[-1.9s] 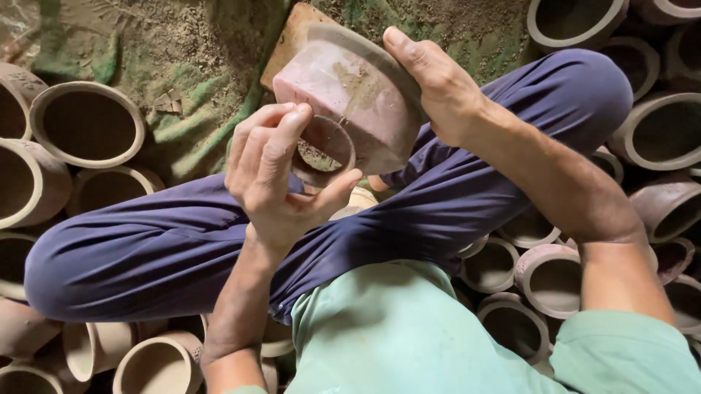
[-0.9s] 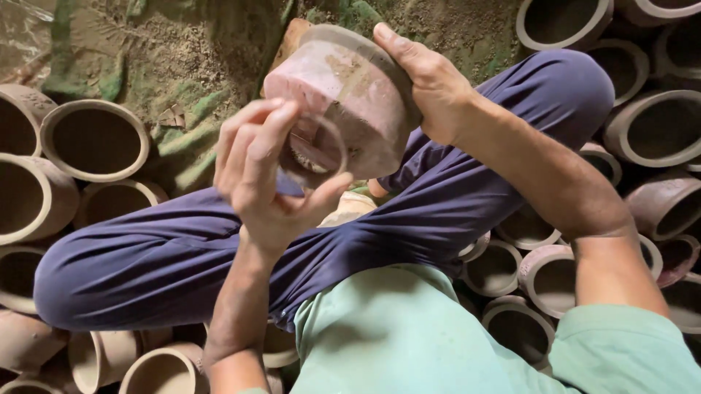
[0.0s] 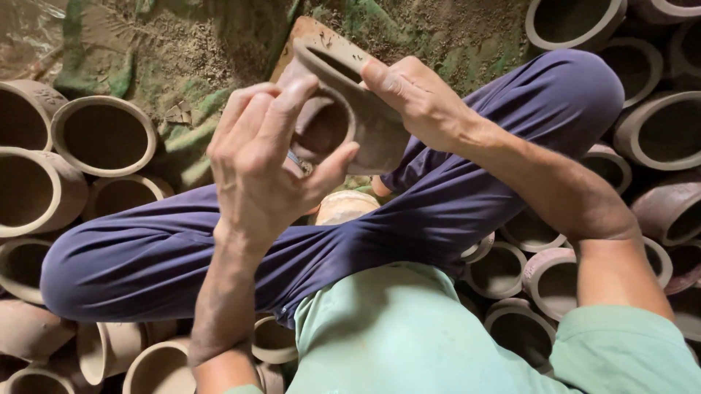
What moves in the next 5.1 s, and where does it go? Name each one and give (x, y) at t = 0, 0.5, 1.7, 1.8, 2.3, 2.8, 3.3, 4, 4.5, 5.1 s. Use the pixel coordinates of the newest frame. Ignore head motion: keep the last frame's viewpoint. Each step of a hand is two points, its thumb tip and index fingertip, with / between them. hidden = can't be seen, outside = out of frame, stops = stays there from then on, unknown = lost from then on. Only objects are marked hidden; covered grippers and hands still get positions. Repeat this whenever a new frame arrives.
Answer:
pinkish clay pot: (353, 104) (359, 100) (352, 95) (347, 94) (342, 96) (346, 91) (348, 101) (345, 96) (345, 131) (341, 146)
metal scraping ring: (322, 126) (337, 122) (324, 111) (249, 76) (253, 95) (343, 204) (236, 118) (304, 173) (322, 150) (292, 143)
left hand: (346, 142)/(300, 86) (361, 142)/(312, 82) (355, 129)/(296, 65) (323, 112)/(259, 51) (218, 105)/(265, 83) (309, 201)/(297, 128) (192, 139)/(232, 111) (345, 196)/(271, 120) (359, 182)/(311, 101) (328, 173)/(290, 101)
right hand: (372, 68)/(390, 120) (377, 65)/(373, 116) (391, 19)/(348, 49) (394, 20)/(354, 48) (414, 58)/(363, 79) (406, 59)/(362, 61) (427, 86)/(382, 78) (417, 81)/(373, 76) (398, 105)/(356, 111) (394, 116)/(354, 117)

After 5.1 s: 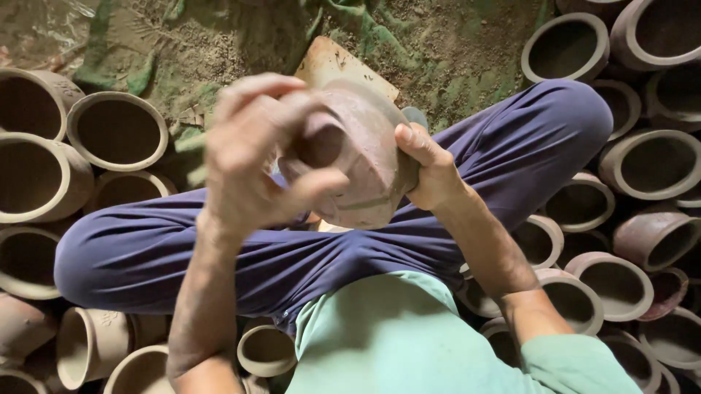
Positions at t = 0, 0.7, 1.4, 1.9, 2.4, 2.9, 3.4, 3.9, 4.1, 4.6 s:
pinkish clay pot: (353, 153) (358, 110) (367, 112) (367, 120) (358, 147) (369, 112) (379, 120) (379, 131) (372, 132) (379, 136)
metal scraping ring: (318, 142) (341, 190) (328, 134) (266, 94) (275, 82) (328, 192) (327, 139) (259, 84) (281, 122) (332, 157)
left hand: (347, 173)/(321, 103) (378, 213)/(326, 167) (369, 160)/(307, 92) (252, 98)/(265, 75) (230, 85)/(276, 61) (366, 216)/(308, 157) (362, 161)/(307, 102) (252, 79)/(266, 65) (275, 117)/(256, 78) (366, 183)/(331, 118)
right hand: (406, 129)/(367, 128) (437, 75)/(398, 69) (435, 101)/(391, 89) (438, 120)/(402, 106) (413, 122)/(377, 116) (444, 97)/(400, 82) (433, 145)/(418, 123) (457, 130)/(418, 113) (442, 136)/(416, 120) (445, 140)/(407, 119)

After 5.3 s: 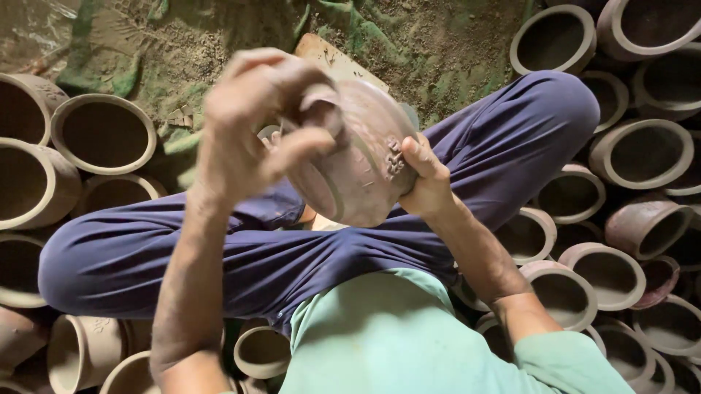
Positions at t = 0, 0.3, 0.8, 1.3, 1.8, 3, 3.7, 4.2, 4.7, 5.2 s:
pinkish clay pot: (353, 153) (356, 151) (349, 153) (355, 150) (356, 146) (362, 109) (373, 126) (376, 108) (371, 122) (359, 130)
metal scraping ring: (322, 116) (348, 168) (312, 137) (357, 163) (258, 95) (335, 196) (280, 85) (363, 161) (253, 128) (272, 100)
left hand: (336, 148)/(313, 74) (367, 181)/(343, 100) (339, 165)/(307, 80) (384, 191)/(363, 108) (275, 124)/(263, 70) (373, 220)/(312, 164) (277, 86)/(275, 63) (393, 188)/(336, 119) (216, 143)/(262, 113) (237, 126)/(271, 84)
right hand: (415, 141)/(377, 128) (415, 140)/(376, 127) (419, 135)/(377, 127) (417, 134)/(378, 129) (430, 142)/(384, 128) (443, 100)/(395, 84) (441, 138)/(408, 112) (443, 122)/(411, 97) (397, 170)/(421, 139) (429, 108)/(384, 97)

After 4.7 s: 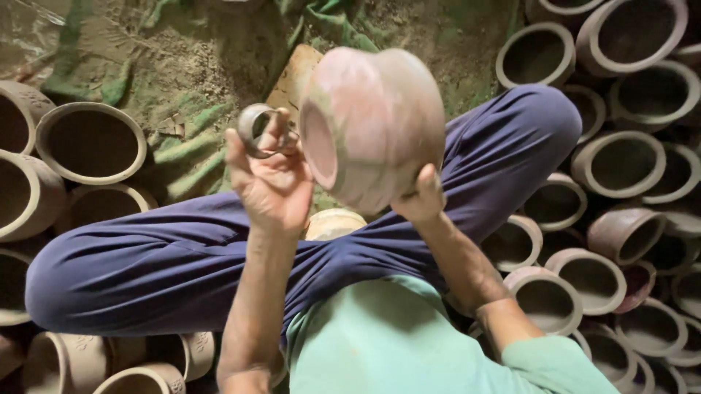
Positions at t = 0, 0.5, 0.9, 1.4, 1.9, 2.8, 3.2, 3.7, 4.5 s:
pinkish clay pot: (372, 128) (362, 135) (362, 122) (368, 129) (368, 140) (359, 118) (337, 123) (348, 68) (339, 87)
metal scraping ring: (261, 130) (283, 103) (336, 205) (325, 155) (262, 92) (247, 86) (219, 70) (226, 112) (320, 140)
left hand: (224, 144)/(269, 116) (249, 126)/(281, 87) (369, 234)/(318, 175) (364, 179)/(302, 117) (248, 98)/(268, 79) (207, 80)/(249, 78) (176, 67)/(228, 58) (248, 126)/(212, 85) (354, 159)/(296, 96)
right hand: (397, 176)/(421, 146) (432, 116)/(387, 105) (442, 106)/(395, 93) (433, 141)/(390, 118) (432, 161)/(402, 136) (426, 133)/(397, 102) (392, 105)/(363, 99) (441, 58)/(402, 39) (410, 85)/(368, 67)

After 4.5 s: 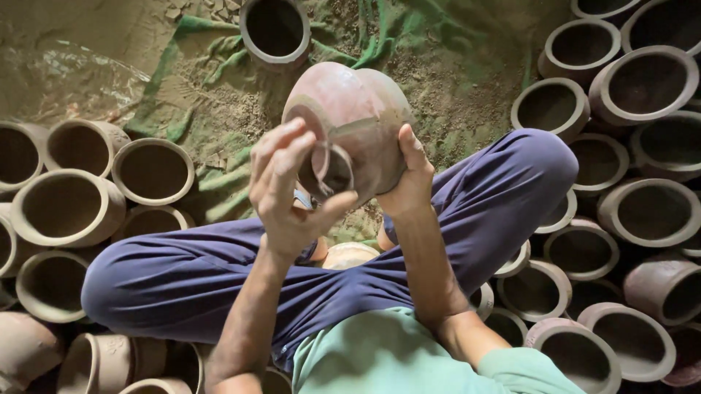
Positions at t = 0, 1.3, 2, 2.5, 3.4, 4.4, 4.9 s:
pinkish clay pot: (350, 131) (346, 136) (339, 138) (337, 144) (326, 157) stops
metal scraping ring: (328, 172) (331, 148) (276, 179) (278, 175) (238, 125) (312, 165) (296, 163)
left hand: (357, 189)/(308, 136) (350, 167)/(316, 115) (309, 194)/(280, 145) (306, 197)/(275, 150) (209, 136)/(241, 123) (333, 186)/(300, 129) (324, 185)/(292, 129)
right hand: (411, 128)/(376, 115) (395, 118)/(365, 107) (396, 113)/(367, 103) (393, 116)/(361, 111) (378, 124)/(347, 125) (379, 138)/(355, 131) (380, 134)/(352, 128)

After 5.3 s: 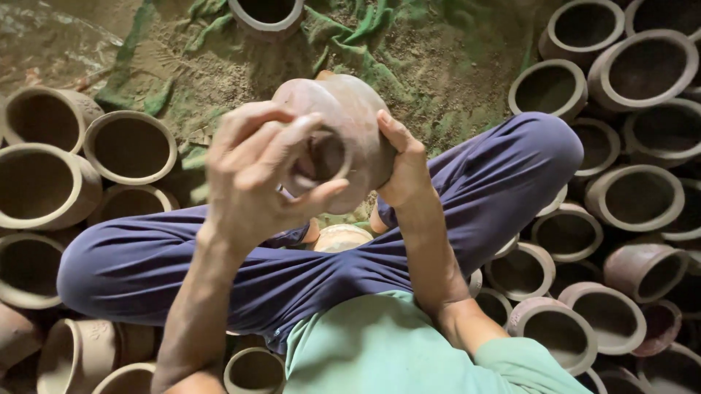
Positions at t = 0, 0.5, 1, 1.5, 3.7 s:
pinkish clay pot: (334, 140) (334, 135) (332, 141) (329, 141) (560, 279)
metal scraping ring: (321, 158) (335, 168) (271, 153) (313, 132) hidden
left hand: (344, 180)/(316, 120) (356, 192)/(333, 134) (320, 179)/(283, 126) (336, 154)/(295, 90) unknown
right hand: (388, 112)/(355, 105) (388, 106)/(352, 101) (387, 106)/(354, 98) (385, 105)/(353, 102) (522, 277)/(533, 292)

